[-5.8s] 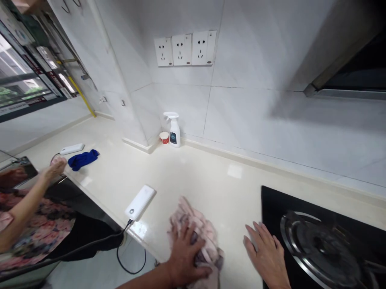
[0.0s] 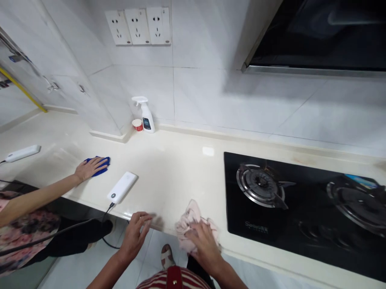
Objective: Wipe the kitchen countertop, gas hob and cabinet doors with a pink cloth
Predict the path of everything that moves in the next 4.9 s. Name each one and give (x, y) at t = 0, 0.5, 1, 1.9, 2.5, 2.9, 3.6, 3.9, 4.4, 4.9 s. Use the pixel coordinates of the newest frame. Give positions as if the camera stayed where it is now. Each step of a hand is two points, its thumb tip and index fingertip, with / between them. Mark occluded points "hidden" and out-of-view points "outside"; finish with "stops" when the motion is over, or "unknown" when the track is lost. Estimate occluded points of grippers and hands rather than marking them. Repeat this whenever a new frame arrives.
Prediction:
pink cloth with purple lettering: (195, 227) (226, 205) (192, 207) (136, 210) (256, 259) (225, 240) (195, 226) (203, 229) stops
left hand: (150, 223)/(153, 219) (156, 206)/(159, 204) (145, 226)/(149, 221) (113, 280)/(118, 275) (147, 243)/(152, 242) (141, 213)/(145, 210) (147, 208)/(149, 204) stops
right hand: (191, 248)/(185, 234) (223, 209)/(224, 200) unknown

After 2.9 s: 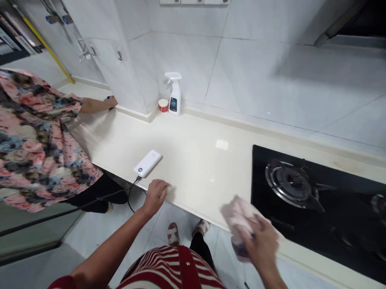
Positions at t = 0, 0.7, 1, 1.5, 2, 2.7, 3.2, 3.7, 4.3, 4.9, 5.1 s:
pink cloth with purple lettering: (247, 226) (217, 209) (225, 213) (225, 212) (222, 212) (236, 213) (222, 201) (236, 196) stops
left hand: (166, 188)/(169, 186) (169, 185)/(171, 182) (169, 185)/(171, 182) (169, 186)/(171, 182) (169, 186)/(171, 182) (169, 186)/(171, 182) (175, 192)/(178, 185) (190, 215)/(195, 213) (191, 212)/(194, 213) stops
right hand: (241, 227)/(242, 221) (202, 212)/(195, 208) (211, 217)/(202, 214) (218, 221)/(209, 220) (217, 226)/(208, 224) (229, 222)/(223, 216) (210, 194)/(205, 189) (223, 189)/(222, 184) stops

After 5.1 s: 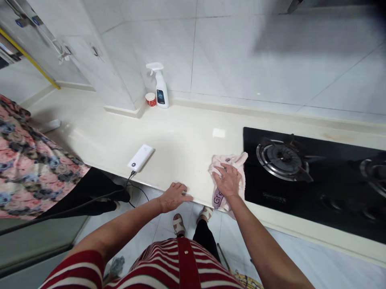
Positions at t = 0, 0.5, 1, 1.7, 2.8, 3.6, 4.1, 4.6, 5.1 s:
pink cloth with purple lettering: (227, 179) (228, 179) (170, 183) (267, 218) (344, 227) (242, 163) (241, 136) (225, 123) (192, 154)
left hand: (184, 199)/(192, 200) (184, 198)/(183, 200) (161, 192)/(164, 191) (170, 170)/(171, 167) (173, 167)/(171, 164) (172, 169)/(171, 166) stops
right hand: (215, 173)/(214, 169) (213, 174)/(214, 168) (156, 196)/(150, 190) (271, 221)/(270, 212) (324, 216)/(339, 212) (235, 154)/(234, 148) (240, 124)/(248, 119) (214, 116)/(219, 114) (187, 158)/(183, 152)

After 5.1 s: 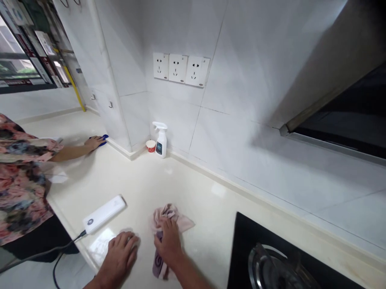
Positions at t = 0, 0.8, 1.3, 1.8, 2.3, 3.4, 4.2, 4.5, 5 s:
pink cloth with purple lettering: (168, 231) (204, 226) (253, 212) (205, 192) (166, 175) (208, 197) (199, 287) (214, 237) (163, 225)
right hand: (160, 236)/(158, 225) (199, 229)/(202, 214) (253, 207)/(262, 210) unknown

